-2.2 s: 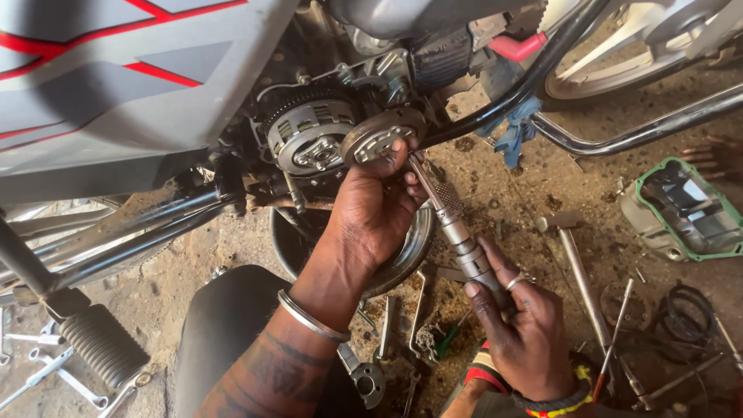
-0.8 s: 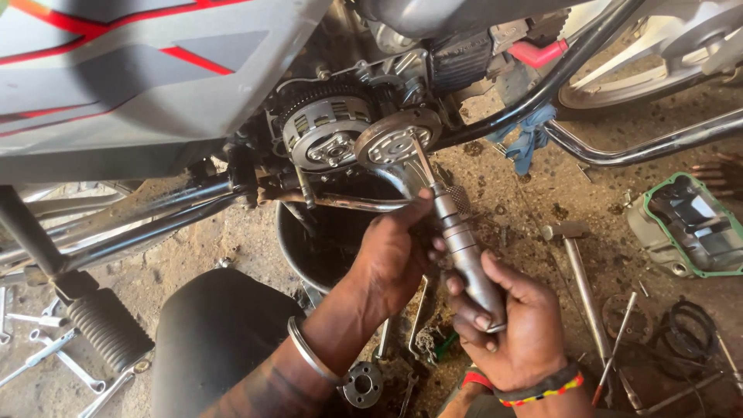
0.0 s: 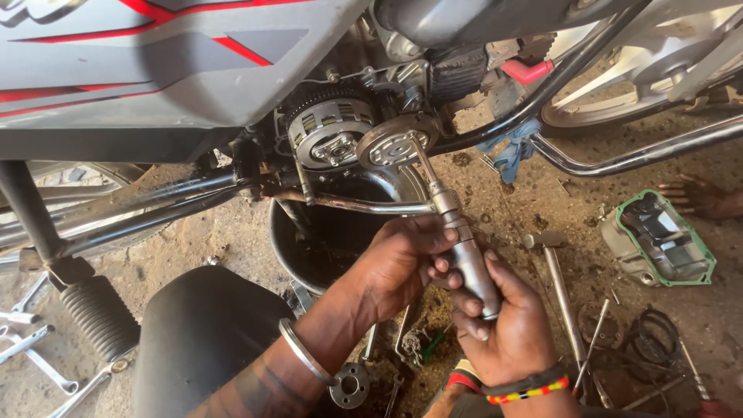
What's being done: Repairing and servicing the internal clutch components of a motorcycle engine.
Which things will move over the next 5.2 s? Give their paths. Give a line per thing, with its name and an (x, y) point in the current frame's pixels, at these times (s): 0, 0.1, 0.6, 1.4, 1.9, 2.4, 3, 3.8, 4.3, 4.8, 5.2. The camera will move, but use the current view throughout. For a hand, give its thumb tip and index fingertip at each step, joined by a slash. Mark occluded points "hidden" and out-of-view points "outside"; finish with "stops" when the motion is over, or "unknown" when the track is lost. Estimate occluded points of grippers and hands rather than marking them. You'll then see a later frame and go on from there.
steel impact screwdriver: (460, 236) (457, 236) (458, 237) (458, 234) (455, 233) (456, 231) (445, 223) stops
left hand: (454, 230)/(459, 231) (458, 233)/(459, 233) (458, 228)/(457, 234) (453, 223)/(457, 232) (447, 222)/(451, 232) (443, 222)/(449, 233) (443, 229)/(444, 227) (433, 218)/(435, 229) (437, 212)/(443, 223) (431, 209)/(441, 222) (437, 220)/(443, 218)
right hand: (495, 259)/(471, 246) (492, 256)/(461, 247) (495, 261)/(471, 252) (489, 267)/(492, 255) (490, 258)/(460, 249) (493, 260)/(458, 249) (467, 261)/(466, 253) (476, 254)/(445, 238) (485, 254)/(453, 239) (488, 253)/(459, 240) (446, 259)/(465, 234)

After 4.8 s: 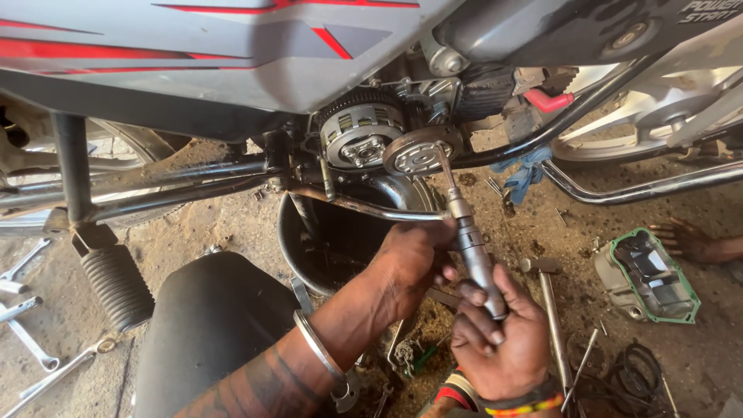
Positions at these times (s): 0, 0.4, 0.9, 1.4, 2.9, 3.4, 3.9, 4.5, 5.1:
steel impact screwdriver: (469, 237) (464, 236) (465, 237) (462, 234) (446, 278) (450, 277) (450, 274) (442, 273) (418, 258)
left hand: (452, 220)/(460, 234) (454, 232)/(459, 231) (464, 229)/(457, 231) (449, 213)/(444, 239) (388, 173)/(398, 183) (387, 172)/(397, 182) (385, 170)/(398, 180) (403, 171)/(414, 187) (397, 172)/(416, 169)
right hand: (505, 268)/(475, 253) (461, 270)/(482, 248) (493, 267)/(462, 260) (476, 258)/(471, 229) (463, 319)/(460, 266) (463, 318)/(464, 267) (463, 313)/(465, 263) (468, 314)/(449, 279) (416, 286)/(427, 252)

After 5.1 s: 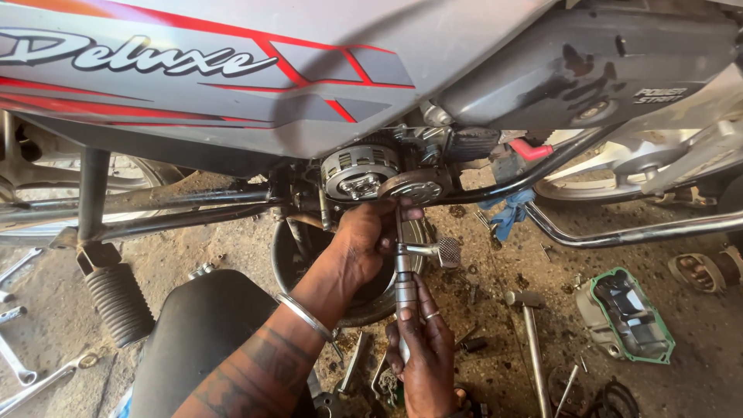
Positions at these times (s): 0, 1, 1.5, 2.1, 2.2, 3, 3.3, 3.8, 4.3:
left hand: (388, 202)/(406, 201) (401, 273)/(416, 287) (418, 280)/(402, 281) (424, 280)/(410, 289) (422, 279)/(419, 290) (422, 277)/(418, 296) (420, 284)/(416, 294) (424, 279)/(416, 291) (425, 278)/(417, 298)
right hand: (400, 311)/(412, 279) (438, 307)/(422, 278) (402, 328)/(445, 293) (418, 327)/(460, 292) (451, 319)/(423, 302) (434, 324)/(445, 301) (434, 319)/(436, 295) (411, 330)/(438, 296) (420, 328)/(453, 294)

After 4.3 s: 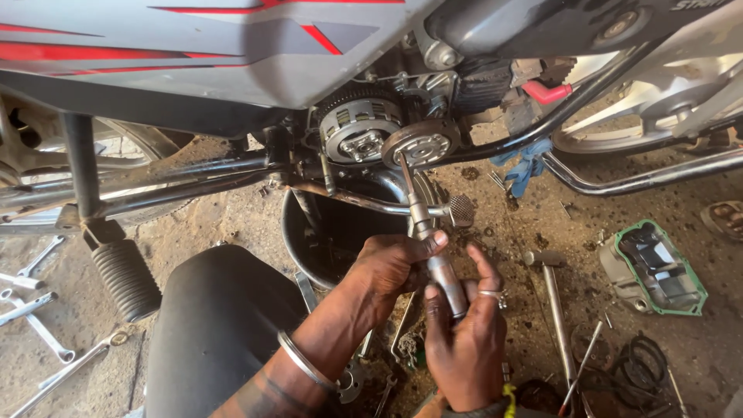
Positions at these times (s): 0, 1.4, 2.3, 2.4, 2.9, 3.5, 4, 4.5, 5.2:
left hand: (440, 235)/(432, 257) (437, 232)/(433, 252) (441, 235)/(433, 250) (448, 234)/(436, 247) (440, 230)/(434, 239) (435, 228)/(432, 236) (434, 220)/(429, 235) (423, 210)/(433, 227) (423, 210)/(420, 218)
right hand: (437, 285)/(471, 250) (462, 271)/(431, 267) (457, 262)/(437, 284) (462, 264)/(439, 278) (420, 270)/(430, 281) (418, 276)/(421, 280) (453, 267)/(417, 275) (436, 264)/(425, 269) (444, 262)/(422, 270)

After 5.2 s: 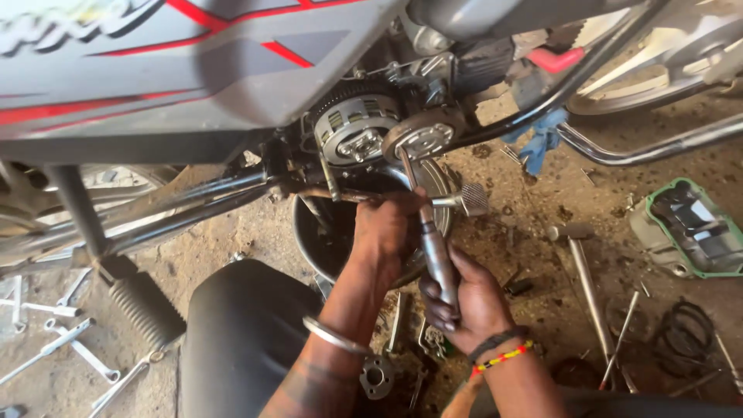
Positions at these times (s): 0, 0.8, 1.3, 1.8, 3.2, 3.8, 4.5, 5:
steel impact screwdriver: (430, 232) (421, 217) (431, 236) (461, 252) (456, 242) (461, 242) (435, 239) (439, 235)
left hand: (421, 191)/(420, 200) (392, 186)/(419, 196) (401, 175)/(425, 199) (377, 190)/(384, 180) (390, 168)/(398, 165) (399, 167)/(412, 170) (393, 166)/(411, 164) (409, 200)/(427, 209)
right hand: (452, 245)/(429, 255) (424, 234)/(425, 207) (451, 238)/(432, 258) (477, 270)/(465, 238) (478, 267)/(469, 236) (478, 270)/(475, 237) (438, 267)/(442, 233) (440, 261)/(448, 224)

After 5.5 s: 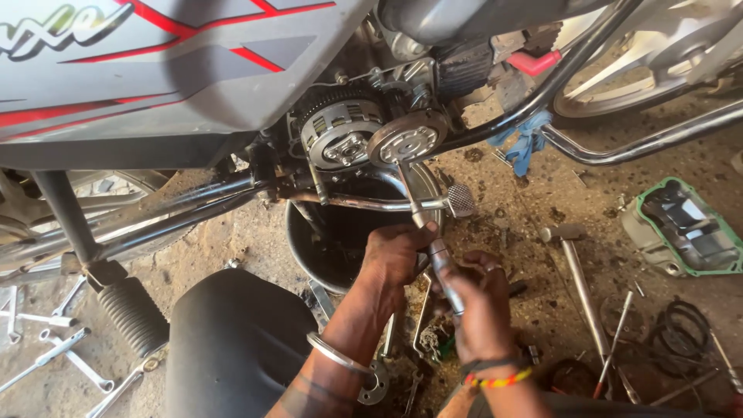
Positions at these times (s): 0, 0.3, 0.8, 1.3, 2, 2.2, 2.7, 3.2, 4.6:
left hand: (431, 222)/(433, 239) (438, 229)/(440, 247) (439, 230)/(441, 250) (441, 235)/(446, 253) (451, 234)/(437, 246) (446, 240)/(448, 253) (451, 229)/(451, 245) (443, 230)/(439, 240) (440, 223)/(429, 237)
right hand: (451, 269)/(447, 264) (466, 264)/(472, 259) (470, 268)/(446, 268) (465, 270)/(444, 292) (458, 276)/(446, 280) (466, 267)/(446, 290) (468, 263)/(440, 290) (465, 268)/(437, 277) (428, 260)/(443, 259)

